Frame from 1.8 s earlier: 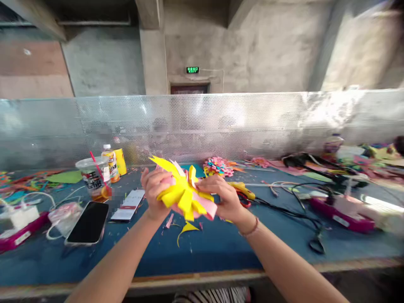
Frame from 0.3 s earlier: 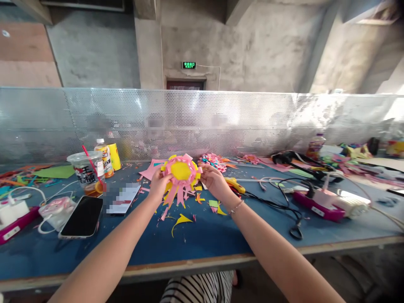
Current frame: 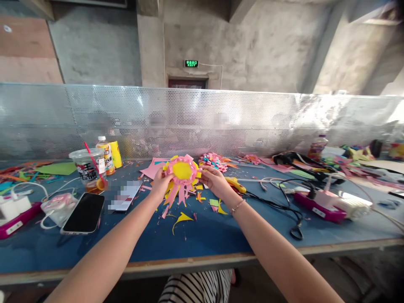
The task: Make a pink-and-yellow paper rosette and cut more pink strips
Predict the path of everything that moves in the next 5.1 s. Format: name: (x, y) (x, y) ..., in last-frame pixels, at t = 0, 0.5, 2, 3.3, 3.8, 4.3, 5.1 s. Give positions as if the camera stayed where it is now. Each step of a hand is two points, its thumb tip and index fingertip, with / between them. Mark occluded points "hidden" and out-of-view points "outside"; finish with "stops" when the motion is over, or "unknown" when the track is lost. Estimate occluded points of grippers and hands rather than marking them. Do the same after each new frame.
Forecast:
pink-and-yellow paper rosette: (182, 174) (183, 174) (184, 196) (190, 198) stops
small pink paper strip: hidden hidden hidden hidden (174, 175) (172, 174) (172, 186)
yellow hot glue gun: (234, 183) (234, 183) (234, 183) (224, 181) (227, 181) (219, 161) (204, 171)
right hand: (202, 171)/(200, 167) (202, 170)/(200, 166) (195, 188)/(193, 185) (230, 186)/(230, 184) (232, 185)/(231, 185) (222, 171)/(222, 165) (208, 181)/(210, 175)

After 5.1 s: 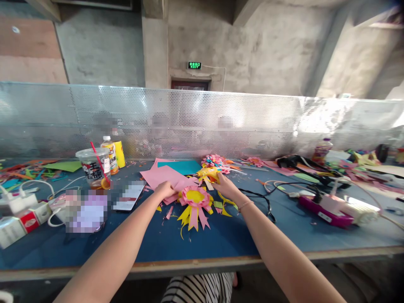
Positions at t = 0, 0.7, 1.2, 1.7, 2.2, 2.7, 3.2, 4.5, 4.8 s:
small pink paper strip: (176, 188) (186, 173) (189, 177) (190, 178) (189, 177) (188, 175) (187, 173) (182, 172) (187, 176)
yellow hot glue gun: (209, 173) (214, 162) (211, 164) (210, 164) (210, 164) (211, 164) (210, 167) (233, 185) (233, 185)
left hand: (178, 193)/(173, 193) (185, 181)/(183, 183) (190, 186)/(188, 187) (189, 186)/(188, 187) (188, 186)/(187, 186) (187, 185)/(185, 185) (186, 183)/(183, 184) (185, 174)/(181, 176) (187, 177)/(187, 176)
right hand: (212, 183)/(214, 177) (214, 172)/(223, 162) (214, 173)/(219, 165) (214, 174)/(218, 165) (215, 174)/(219, 165) (216, 174)/(219, 165) (214, 176)/(218, 167) (190, 190)/(186, 191) (190, 185)/(189, 182)

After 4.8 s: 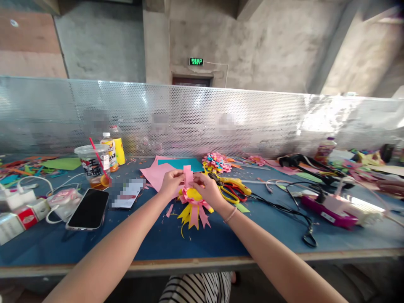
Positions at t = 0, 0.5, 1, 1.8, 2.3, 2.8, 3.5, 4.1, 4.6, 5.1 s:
small pink paper strip: (187, 173) (193, 177) (195, 178) (196, 178) (198, 177) (199, 178) (198, 177) (198, 178) (195, 173) (187, 171)
left hand: (188, 175)/(187, 174) (190, 178)/(193, 177) (190, 179)/(195, 179) (193, 179)/(196, 179) (194, 179)/(193, 182) (196, 181)/(194, 184) (197, 181)/(196, 183) (197, 181)/(195, 184) (192, 178)/(190, 181) (186, 176)/(183, 179)
right hand: (191, 183)/(190, 180) (196, 177)/(194, 180) (196, 176)/(199, 182) (195, 177)/(199, 180) (199, 174)/(203, 178) (202, 171)/(205, 176) (203, 172)/(207, 176) (203, 172)/(204, 175) (202, 179)/(203, 174) (229, 183)/(237, 186)

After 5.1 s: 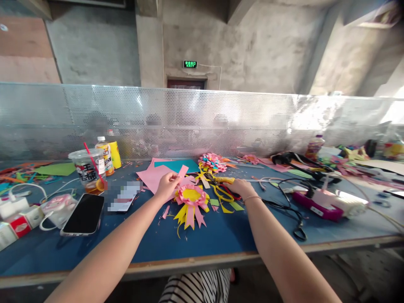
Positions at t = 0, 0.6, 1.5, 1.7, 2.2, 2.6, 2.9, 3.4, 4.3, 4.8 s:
pink-and-yellow paper rosette: (191, 199) (191, 199) (191, 199) (191, 199) (191, 199) (191, 199) (191, 199) (191, 199) (191, 199) (189, 185)
small pink paper strip: (182, 173) (185, 177) (186, 179) (187, 178) (183, 175) (183, 172) (182, 172) (184, 171) (200, 177) (209, 174)
yellow hot glue gun: (227, 181) (218, 158) (208, 163) (207, 163) (208, 164) (218, 167) (230, 169) (241, 181) stops
left hand: (181, 177)/(179, 180) (183, 179)/(181, 184) (185, 179)/(182, 185) (185, 179)/(182, 184) (182, 177)/(180, 181) (182, 175)/(180, 179) (182, 176)/(178, 178) (185, 178)/(179, 180) (185, 197)/(181, 190) (182, 180)/(183, 175)
right hand: (224, 183)/(232, 185) (218, 168)/(225, 159) (214, 171)/(214, 165) (214, 171)/(213, 165) (214, 172)/(214, 165) (223, 174)/(227, 167) (235, 176)/(240, 172) (211, 170)/(211, 169) (199, 181)/(202, 179) (209, 178)/(208, 177)

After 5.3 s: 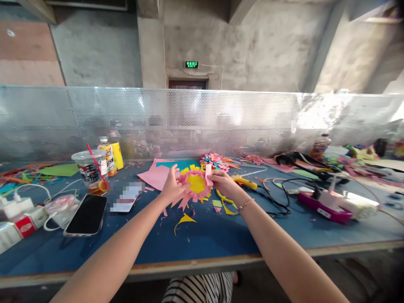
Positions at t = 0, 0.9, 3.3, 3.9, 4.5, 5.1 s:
pink-and-yellow paper rosette: (195, 184) (188, 175) hidden (189, 174) stops
small pink paper strip: (209, 173) (215, 166) (244, 159) (231, 156) (219, 163) (217, 162)
left hand: (190, 184)/(179, 166) (181, 174)/(175, 171) unknown
right hand: (207, 177)/(208, 179) (214, 169)/(215, 169) (240, 163)/(240, 162) (228, 161)/(228, 158) (220, 166)/(221, 164) (217, 165)/(218, 163)

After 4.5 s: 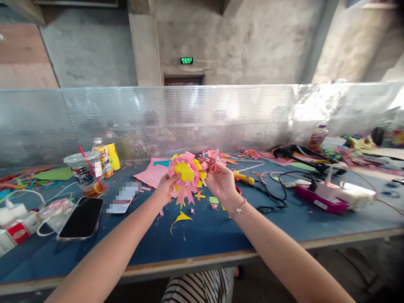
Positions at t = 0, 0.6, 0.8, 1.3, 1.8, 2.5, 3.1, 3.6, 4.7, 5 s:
pink-and-yellow paper rosette: (185, 173) (184, 171) (179, 169) (172, 165) (171, 165) (177, 169) (179, 170) (190, 191) (189, 207) (188, 206)
small pink paper strip: (213, 160) (211, 159) (212, 159) (197, 173) (197, 172) (207, 168) (203, 171) (227, 155) (200, 173) (189, 190)
left hand: (182, 173)/(181, 170) (181, 170)/(182, 165) (177, 167)/(180, 163) (169, 165)/(170, 162) (169, 165)/(169, 162) (175, 168)/(175, 166) (176, 167)/(175, 163) (181, 192)/(183, 192) (183, 222)/(193, 208) (186, 226)/(190, 210)
right hand: (214, 162)/(215, 161) (211, 162)/(211, 160) (212, 162)/(212, 161) (199, 177)/(196, 173) (198, 177)/(196, 173) (208, 172)/(207, 170) (205, 173)/(205, 173) (226, 159)/(228, 160) (203, 175)/(204, 179) (202, 185)/(193, 186)

